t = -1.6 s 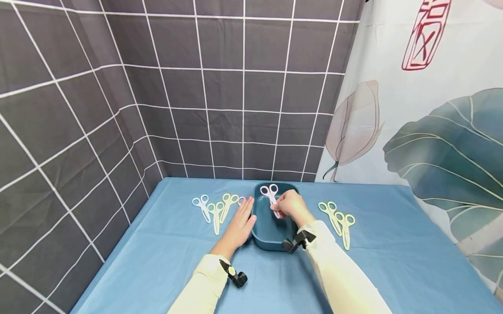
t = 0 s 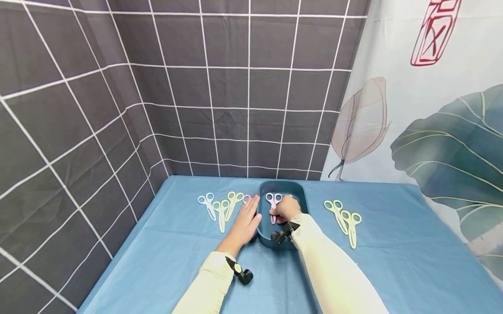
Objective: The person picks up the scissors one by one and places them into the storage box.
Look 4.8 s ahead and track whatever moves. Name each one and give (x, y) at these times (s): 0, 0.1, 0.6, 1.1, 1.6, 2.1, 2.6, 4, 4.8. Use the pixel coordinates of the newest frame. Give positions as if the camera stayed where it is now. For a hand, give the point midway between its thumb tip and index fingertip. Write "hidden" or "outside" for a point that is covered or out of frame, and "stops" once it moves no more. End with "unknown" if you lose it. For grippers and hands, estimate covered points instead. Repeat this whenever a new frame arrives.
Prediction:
green scissors: (337, 214) (337, 214) (337, 214) (337, 214) (337, 213) (337, 213) (336, 212) (295, 198) (291, 202)
right hand: (276, 214) (277, 212) (301, 192) (332, 200) (343, 216) (344, 216) (342, 218) (298, 202) (295, 201)

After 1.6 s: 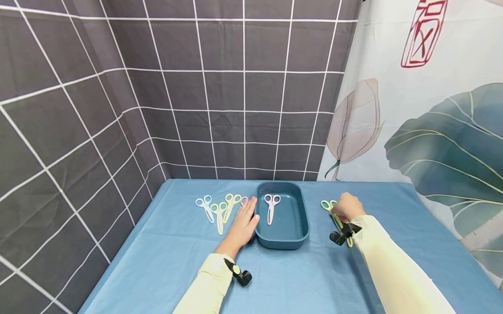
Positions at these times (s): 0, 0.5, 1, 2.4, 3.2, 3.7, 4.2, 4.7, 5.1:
green scissors: (332, 212) (333, 212) (333, 211) (291, 198) (288, 203) (287, 203) (285, 204) stops
right hand: (339, 215) (340, 216) (339, 217) (294, 202) (292, 202) (291, 203) (289, 204) (294, 197) (316, 188)

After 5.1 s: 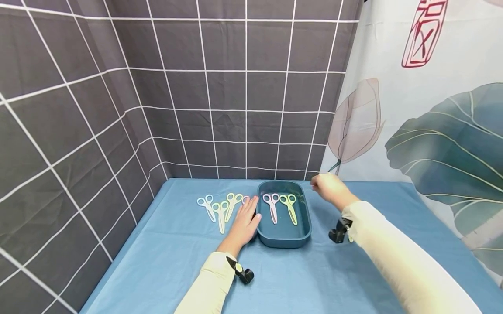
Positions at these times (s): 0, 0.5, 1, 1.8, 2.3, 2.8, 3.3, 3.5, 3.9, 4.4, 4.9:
yellow scissors: (354, 222) (354, 222) (353, 221) (354, 227) (351, 216) (330, 193) (299, 192) (291, 200) (284, 216) (284, 222) (285, 226)
right hand: (317, 187) (346, 216) (357, 229) (359, 231) (354, 219) (329, 193) (300, 187) (293, 194) (286, 211) (286, 219) (286, 220)

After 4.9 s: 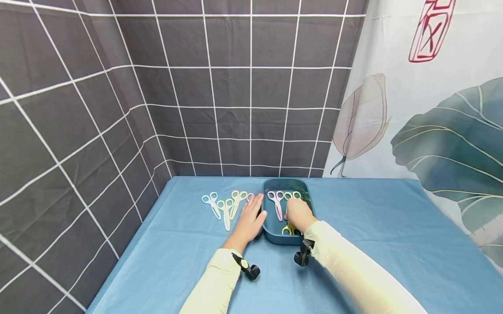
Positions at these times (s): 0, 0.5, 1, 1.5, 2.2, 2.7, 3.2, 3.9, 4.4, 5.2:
light blue scissors: (213, 203) (213, 203) (213, 203) (213, 203) (213, 203) (213, 203) (213, 203) (214, 204) (207, 205) (215, 190)
right hand: (291, 217) (294, 210) (307, 188) (320, 197) (316, 206) stops

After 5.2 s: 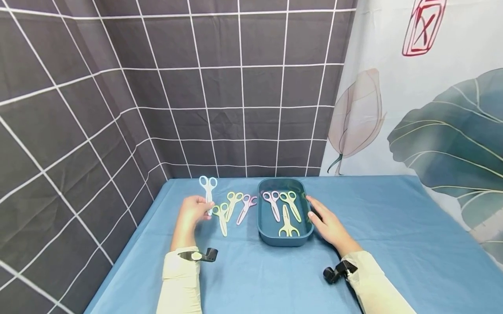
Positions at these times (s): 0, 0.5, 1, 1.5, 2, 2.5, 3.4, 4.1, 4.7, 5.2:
light blue scissors: (208, 192) (231, 193) (276, 195) (292, 208) (289, 209) (289, 211) stops
left hand: (213, 207) (234, 209) (280, 212) (295, 228) (290, 229) unknown

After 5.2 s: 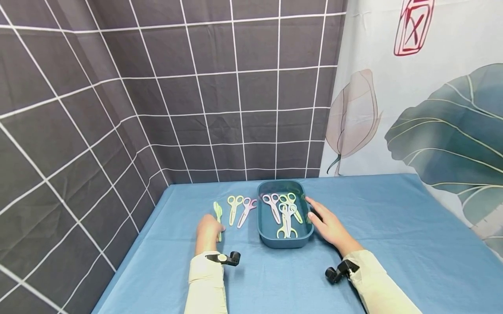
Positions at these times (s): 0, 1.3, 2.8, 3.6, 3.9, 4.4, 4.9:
green scissors: (219, 218) (243, 200) (269, 204) (277, 205) stops
left hand: (223, 230) (247, 212) (271, 215) (280, 214) (275, 208) stops

